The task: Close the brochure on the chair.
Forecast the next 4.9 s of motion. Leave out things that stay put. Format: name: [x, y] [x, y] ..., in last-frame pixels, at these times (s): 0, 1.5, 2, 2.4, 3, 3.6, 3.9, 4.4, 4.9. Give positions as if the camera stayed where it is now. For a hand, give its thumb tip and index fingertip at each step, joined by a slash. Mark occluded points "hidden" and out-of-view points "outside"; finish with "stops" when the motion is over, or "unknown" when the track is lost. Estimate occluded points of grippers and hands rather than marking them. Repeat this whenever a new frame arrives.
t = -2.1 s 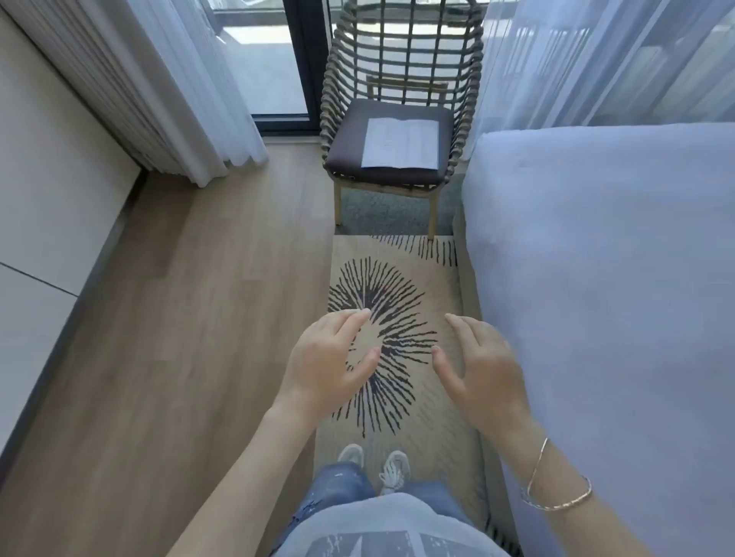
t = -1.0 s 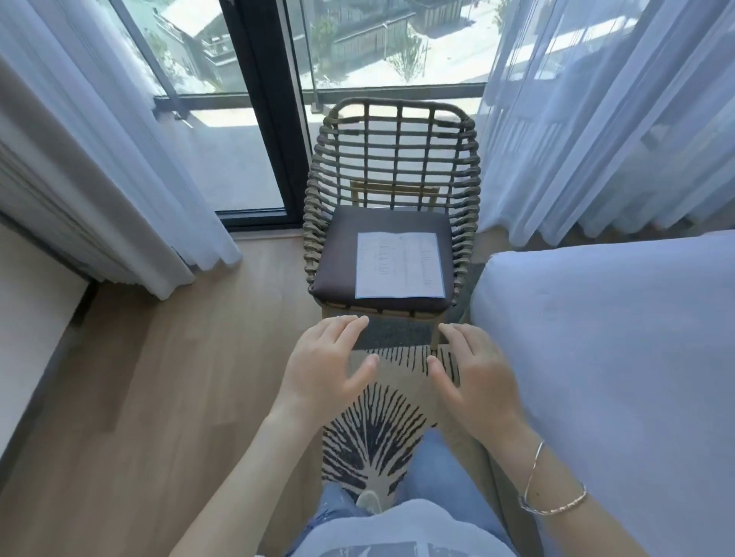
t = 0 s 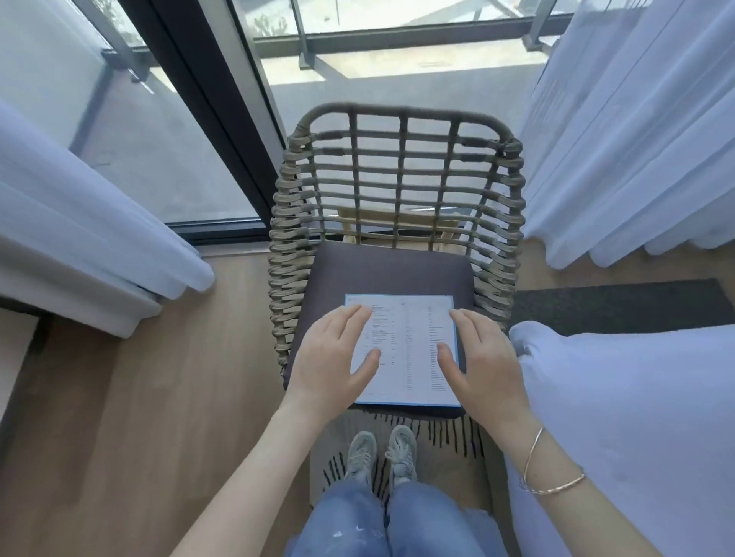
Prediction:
white brochure with blue border: [402, 349] [402, 349] [402, 349] [402, 349] [402, 349] [392, 334] [391, 331] [417, 331] [424, 330]
left hand: [373, 347]/[365, 309] [386, 327]/[385, 308] [385, 316]/[384, 297] [364, 353]/[360, 331] [357, 342]/[348, 320] [353, 335]/[348, 314] [358, 329]/[360, 305] [416, 317]/[417, 294] [416, 334]/[417, 318]
right hand: [446, 341]/[454, 316] [398, 320]/[400, 302] [398, 311]/[401, 293] [423, 354]/[431, 335] [425, 352]/[437, 332] [424, 352]/[438, 331] [422, 350]/[437, 330] [447, 333]/[455, 317] [444, 333]/[451, 317]

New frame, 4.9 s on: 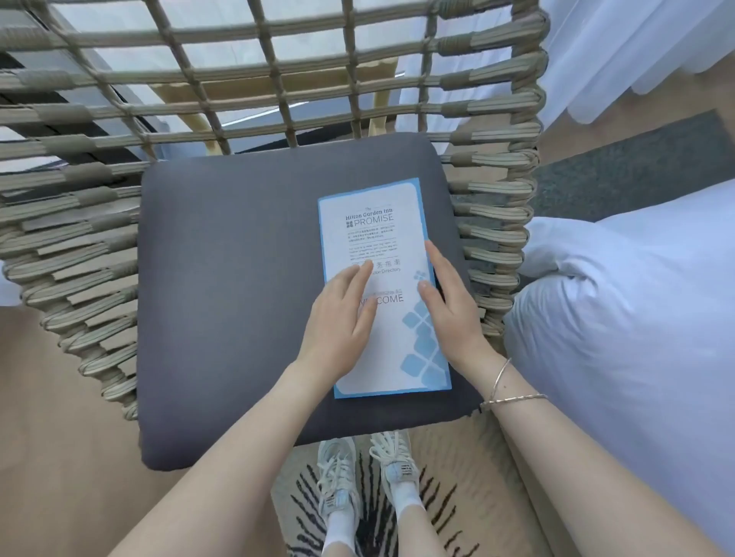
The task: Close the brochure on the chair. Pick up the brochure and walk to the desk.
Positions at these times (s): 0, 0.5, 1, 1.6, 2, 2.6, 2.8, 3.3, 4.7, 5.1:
white brochure with blue border: [382, 285] [358, 303] [358, 303] [358, 303] [358, 303] [358, 303] [358, 303] [358, 303] [356, 315] [342, 290]
left hand: [369, 297]/[365, 264] [359, 326]/[352, 290] [341, 302]/[335, 262] [325, 252]/[315, 222] [312, 257]/[304, 224] [347, 337]/[343, 300] [342, 342]/[332, 302] [329, 347]/[317, 307] [317, 347]/[317, 290] [291, 326]/[295, 258]
right hand: [423, 282]/[428, 245] [397, 308]/[407, 270] [372, 295]/[384, 255] [345, 245]/[352, 212] [373, 247]/[382, 211] [355, 319]/[355, 285] [364, 322]/[369, 284] [388, 328]/[396, 288] [388, 316]/[398, 269] [379, 301]/[373, 250]

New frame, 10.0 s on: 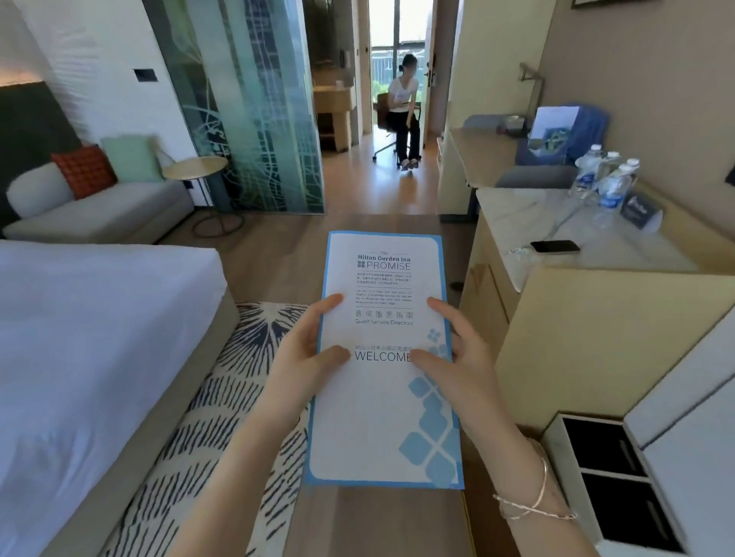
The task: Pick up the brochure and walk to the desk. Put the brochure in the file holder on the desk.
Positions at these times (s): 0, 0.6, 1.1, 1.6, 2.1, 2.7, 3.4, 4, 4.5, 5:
white brochure with blue border: [385, 355] [356, 190] [384, 145] [398, 131] [438, 113] [487, 109] [521, 116] [557, 114] [551, 131] [549, 137]
left hand: [344, 352]/[344, 302] [337, 188]/[337, 167] [371, 143]/[371, 128] [388, 130]/[390, 118] [430, 113]/[436, 101] [481, 106]/[490, 97] [516, 113]/[530, 102] [543, 118]/[555, 103] [537, 138]/[545, 124] [533, 146]/[542, 132]
right hand: [412, 353]/[428, 303] [369, 191]/[376, 167] [394, 149]/[400, 132] [406, 133]/[412, 120] [444, 116]/[454, 106] [492, 114]/[502, 103] [523, 121]/[535, 115] [558, 123]/[572, 110] [553, 142]/[563, 126] [553, 149]/[561, 133]

